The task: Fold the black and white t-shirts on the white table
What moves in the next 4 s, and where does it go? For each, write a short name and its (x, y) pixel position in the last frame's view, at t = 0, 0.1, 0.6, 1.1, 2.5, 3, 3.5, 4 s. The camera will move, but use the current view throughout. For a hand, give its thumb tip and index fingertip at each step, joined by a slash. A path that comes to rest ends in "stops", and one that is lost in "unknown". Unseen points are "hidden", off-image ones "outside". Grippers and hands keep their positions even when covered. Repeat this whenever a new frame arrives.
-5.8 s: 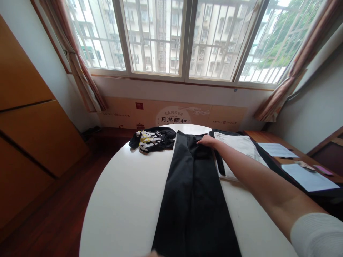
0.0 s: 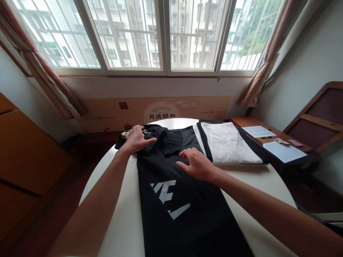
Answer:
black Nike t-shirt: (182, 191) (183, 190) (181, 184) (187, 184) (183, 187) (186, 186) (185, 179) (179, 168)
left hand: (153, 137)/(143, 129) (156, 144)/(149, 130) (133, 133)/(135, 133) (181, 146)/(180, 148) unknown
right hand: (177, 164)/(180, 158) (169, 157)/(175, 151) (201, 123)/(199, 126) (220, 127)/(223, 126) (167, 139)/(170, 136) (188, 137)/(189, 131) (183, 170)/(189, 155) (177, 189)/(180, 164)

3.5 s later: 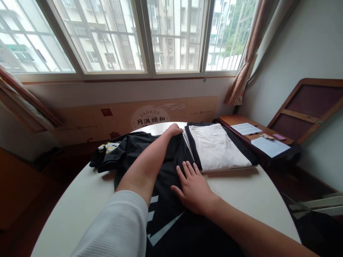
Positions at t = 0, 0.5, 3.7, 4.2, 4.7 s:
black Nike t-shirt: (174, 194) (167, 181) hidden (167, 201) hidden
right hand: (170, 186)/(177, 166) (162, 212)/(167, 179) unknown

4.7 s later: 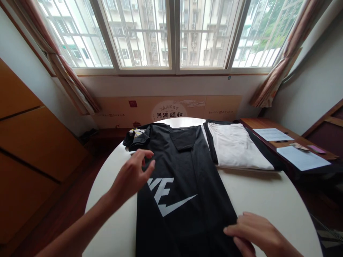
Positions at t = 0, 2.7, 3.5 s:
black Nike t-shirt: hidden (196, 185) (192, 177)
left hand: (154, 164)/(153, 159) (189, 208)/(189, 211) (174, 132)/(173, 132)

